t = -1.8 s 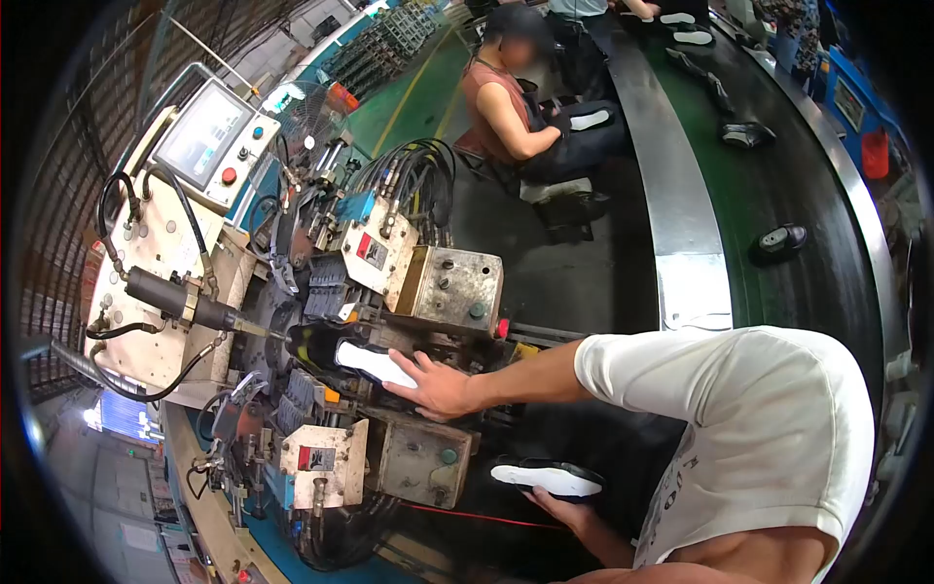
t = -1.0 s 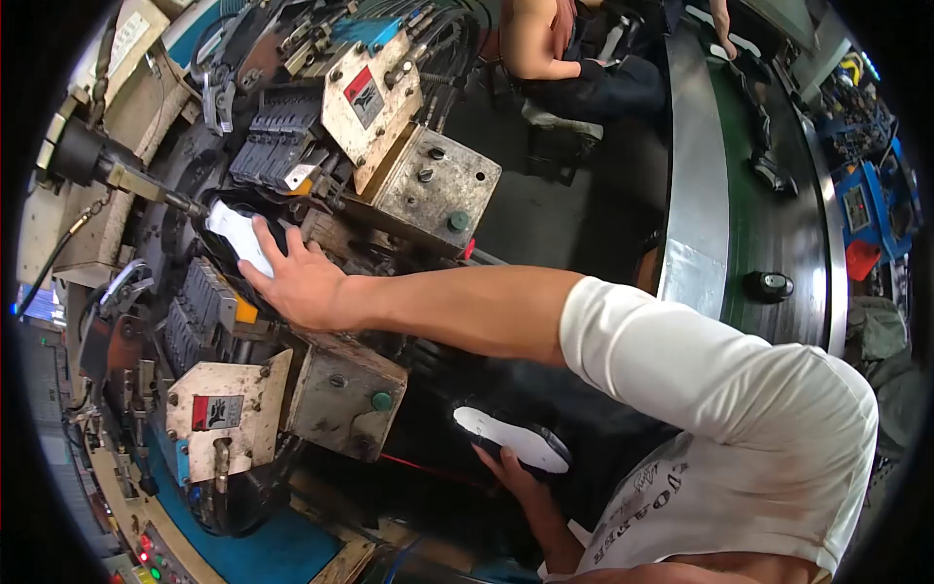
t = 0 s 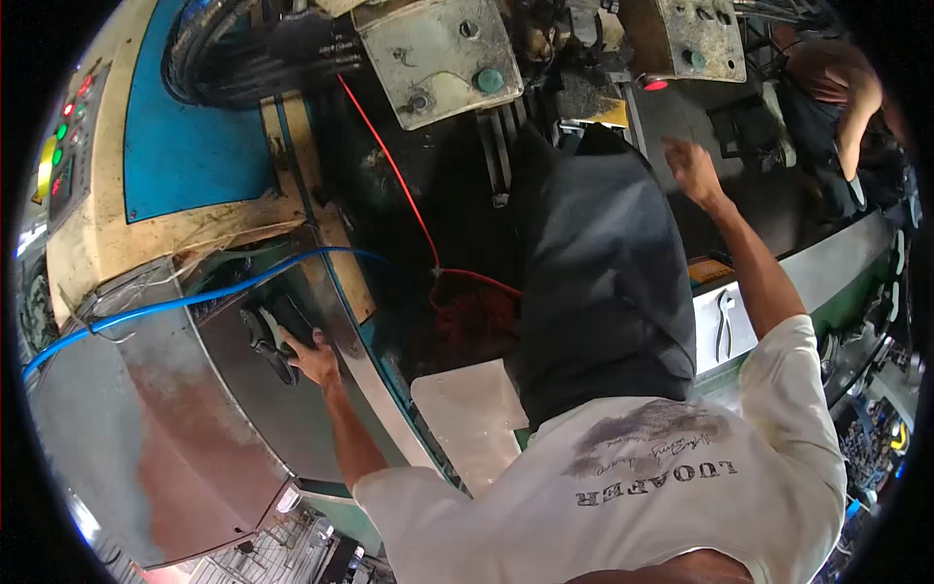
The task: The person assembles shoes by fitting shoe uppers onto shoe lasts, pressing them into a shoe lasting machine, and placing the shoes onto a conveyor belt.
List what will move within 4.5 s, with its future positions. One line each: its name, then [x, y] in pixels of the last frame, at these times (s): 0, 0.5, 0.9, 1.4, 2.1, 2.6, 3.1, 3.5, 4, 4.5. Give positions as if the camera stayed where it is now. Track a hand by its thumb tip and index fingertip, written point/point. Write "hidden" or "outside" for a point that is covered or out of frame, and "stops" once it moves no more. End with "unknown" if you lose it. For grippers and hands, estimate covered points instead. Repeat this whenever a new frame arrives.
black shoe on last with white insole: [277, 336] [261, 343] [256, 334] hidden hidden hidden hidden hidden hidden hidden
black shoe on last with white insole: [761, 396] [761, 396] [761, 396] [761, 396] [747, 395] [745, 335] [709, 317] [744, 304] [689, 265] [726, 244]
left hand: [321, 333]/[283, 326] [294, 352]/[266, 329] [285, 328]/[263, 311] [473, 267]/[467, 241] [659, 216]/[661, 200] [776, 275]/[788, 254] [706, 259]/[734, 248] [726, 303]/[755, 288] [665, 199]/[662, 187] [621, 122]/[616, 109]
right hand: [671, 150]/[665, 135] [686, 188]/[680, 178] [721, 250]/[721, 240] [730, 419]/[736, 421] [748, 395]/[741, 394] [763, 326]/[727, 305] [680, 349]/[705, 282] [697, 330]/[752, 272] [664, 339]/[677, 301] [697, 316]/[707, 277]

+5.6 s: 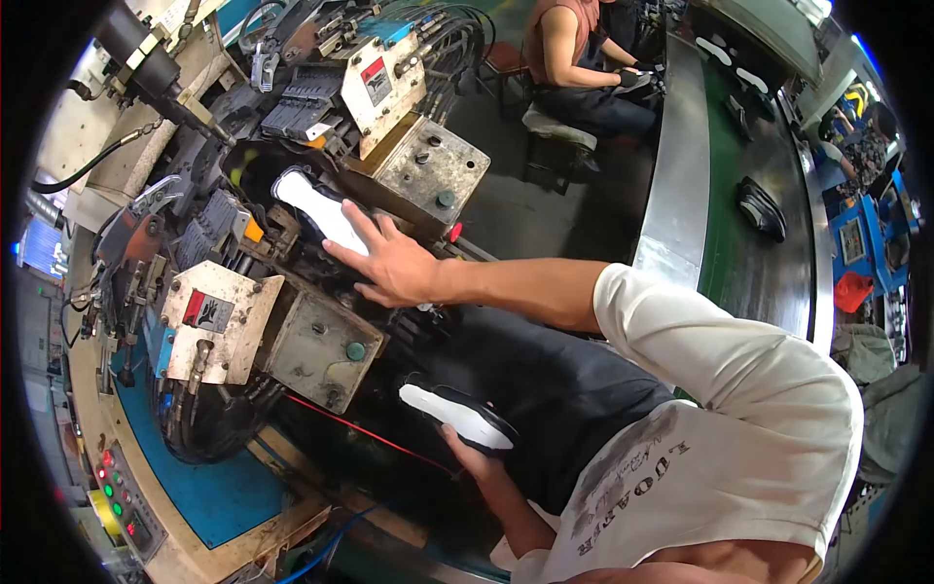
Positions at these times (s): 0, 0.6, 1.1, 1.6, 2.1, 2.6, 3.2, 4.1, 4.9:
black shoe on last with white insole: [458, 416] [451, 391] [456, 384] [390, 554] outside outside hidden hidden hidden
black shoe on last with white insole: [321, 213] [267, 181] [255, 168] hidden hidden hidden [277, 186] stops
left hand: [439, 427]/[450, 403] [445, 410]/[433, 397] [450, 401]/[435, 390] [392, 554]/[370, 564] outside/[357, 583] outside [415, 545]/[392, 541] [453, 343]/[443, 342] [273, 268]/[281, 266]
right hand: [361, 283]/[326, 243] [285, 235]/[260, 200] [273, 223]/[246, 188] [448, 274]/[426, 263] [507, 291]/[498, 287] [495, 304]/[487, 298] [471, 353]/[456, 323] [477, 335]/[469, 310] [477, 332]/[472, 312]

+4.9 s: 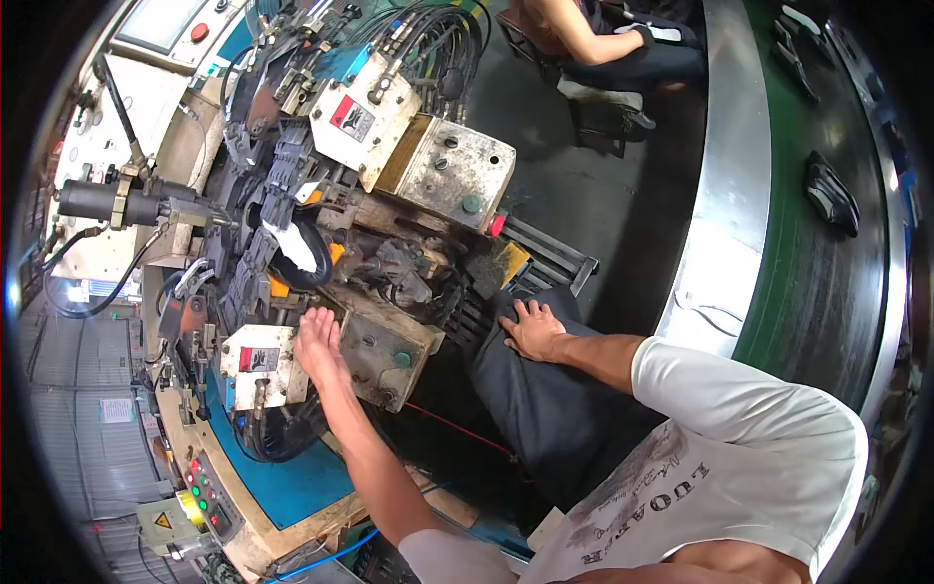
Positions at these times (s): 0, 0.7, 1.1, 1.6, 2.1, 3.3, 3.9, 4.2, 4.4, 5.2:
black shoe on last with white insole: [298, 248] [343, 273] [415, 441] [420, 554] [420, 569] hidden hidden hidden hidden hidden
black shoe on last with white insole: [826, 199] [826, 199] [826, 199] [826, 199] [826, 199] [826, 199] [826, 220] [827, 241] [808, 286] [536, 402]
left hand: [302, 317]/[313, 308] [322, 281]/[334, 264] [429, 457]/[402, 444] [445, 549]/[414, 544] [441, 566]/[418, 558] [510, 435]/[495, 423] [487, 455]/[477, 447] [469, 446]/[464, 439] [523, 365]/[522, 353] [466, 401]/[454, 383]
right hand: [508, 343]/[505, 321] [504, 339]/[505, 320] [504, 342]/[498, 318] [497, 352]/[489, 326] [502, 348]/[493, 323] [802, 284]/[809, 263] [834, 239]/[845, 218] [821, 277]/[829, 256] [805, 313]/[808, 304] [565, 437]/[543, 371]

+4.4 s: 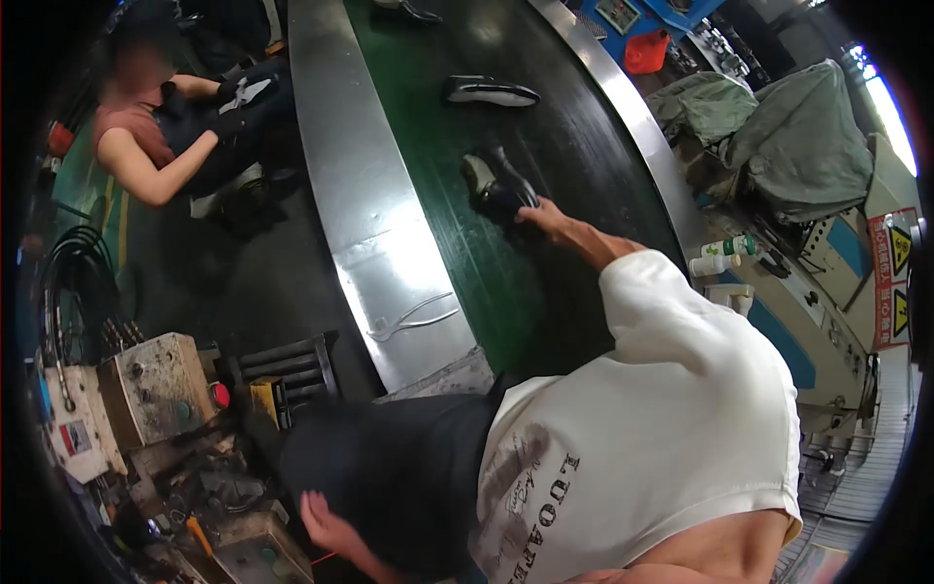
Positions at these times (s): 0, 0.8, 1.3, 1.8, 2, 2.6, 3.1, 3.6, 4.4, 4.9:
black shoe on last with white insole: [502, 190] [331, 546] [339, 553] [336, 553] [318, 567] outside outside outside hidden [150, 583]
left hand: [313, 503]/[305, 492] [296, 573]/[277, 568] [360, 566]/[307, 565] [355, 562]/[312, 559] [328, 581]/[286, 575] [276, 508]/[262, 506] [277, 482]/[259, 481] [273, 497]/[259, 495] [275, 492]/[261, 486] [279, 500]/[270, 491]
right hand: [516, 216]/[516, 203] [370, 547]/[308, 516] [369, 508]/[314, 516] [366, 508]/[313, 514] [361, 527]/[297, 523] [281, 579]/outside [206, 563]/[179, 571] [185, 566]/[166, 569] [147, 574]/[132, 566] [250, 488]/[221, 488]

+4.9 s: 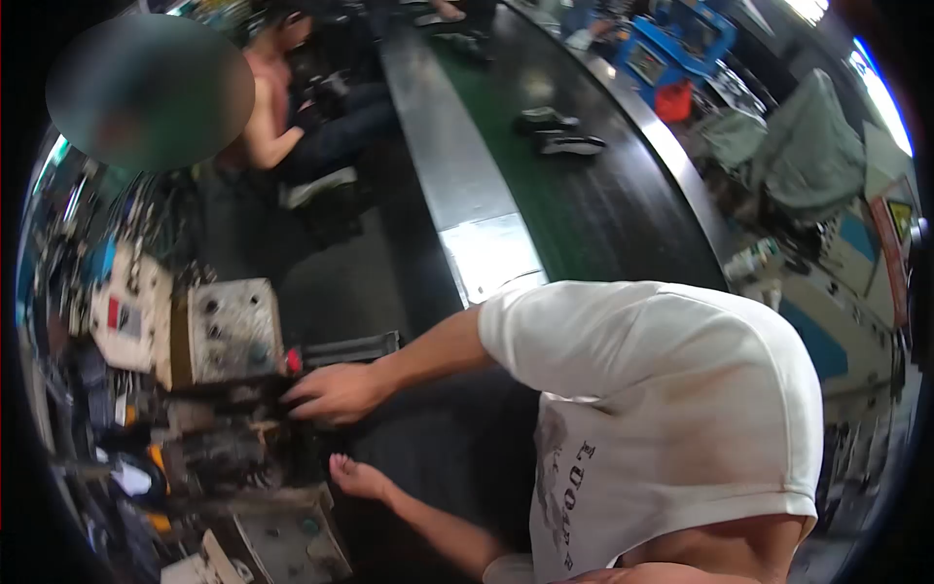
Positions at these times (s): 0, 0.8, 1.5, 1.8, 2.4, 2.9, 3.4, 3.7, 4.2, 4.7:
black shoe on last with white insole: [134, 476] [134, 476] [134, 476] [134, 476] [134, 476] [134, 476] [134, 476] [134, 476] [134, 476] [169, 484]
black shoe on last with white insole: [569, 143] [563, 140] [568, 222] [489, 310] [433, 448] [429, 436] [396, 422] [397, 424] [387, 430] [210, 405]
left hand: [341, 463]/[333, 454] [395, 550]/[392, 547] [408, 327]/[397, 314] [420, 317]/[408, 289] [467, 444]/[394, 448] [457, 435]/[407, 428] [366, 434]/[341, 434] [349, 448]/[333, 447] [344, 454]/[342, 448] [176, 481]/[183, 464]
right hand: [332, 418]/[298, 410] [578, 148]/[566, 128] [564, 233]/[565, 219] [509, 330]/[474, 299] [447, 437]/[393, 411] [448, 431]/[394, 399] [464, 440]/[405, 431] [465, 430]/[424, 442] [453, 430]/[414, 443] [285, 427]/[231, 426]

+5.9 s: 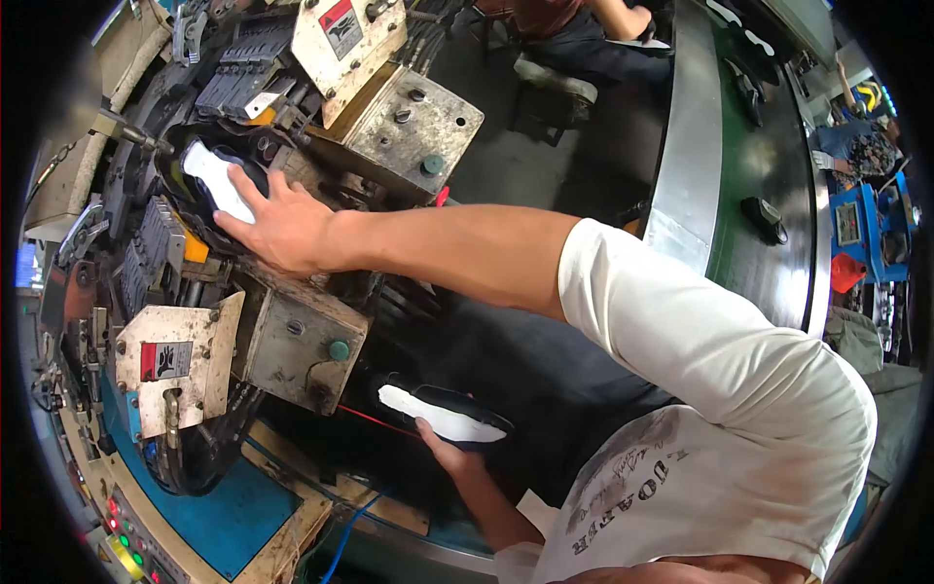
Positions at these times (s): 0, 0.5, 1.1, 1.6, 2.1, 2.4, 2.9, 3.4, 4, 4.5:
black shoe on last with white insole: [444, 415] [437, 400] [399, 559] [359, 569] [355, 581] hidden hidden hidden hidden hidden
black shoe on last with white insole: [222, 182] [191, 166] hidden hidden hidden hidden [235, 171] stops
left hand: [414, 422]/[431, 396] [415, 414]/[433, 391] [394, 552]/[380, 562] [383, 562]/[354, 553] [389, 564]/[358, 556] [407, 551]/[384, 552] [423, 460]/[413, 446] [452, 348]/[439, 340] [454, 345]/[439, 339] [239, 294]/[248, 281]
right hand: [262, 254]/[222, 215] [224, 242]/[187, 201] [412, 267]/[383, 254] [490, 287]/[469, 284] [472, 304]/[455, 295] [460, 321]/[442, 309] [469, 325]/[457, 308] [475, 329]/[463, 299] stops

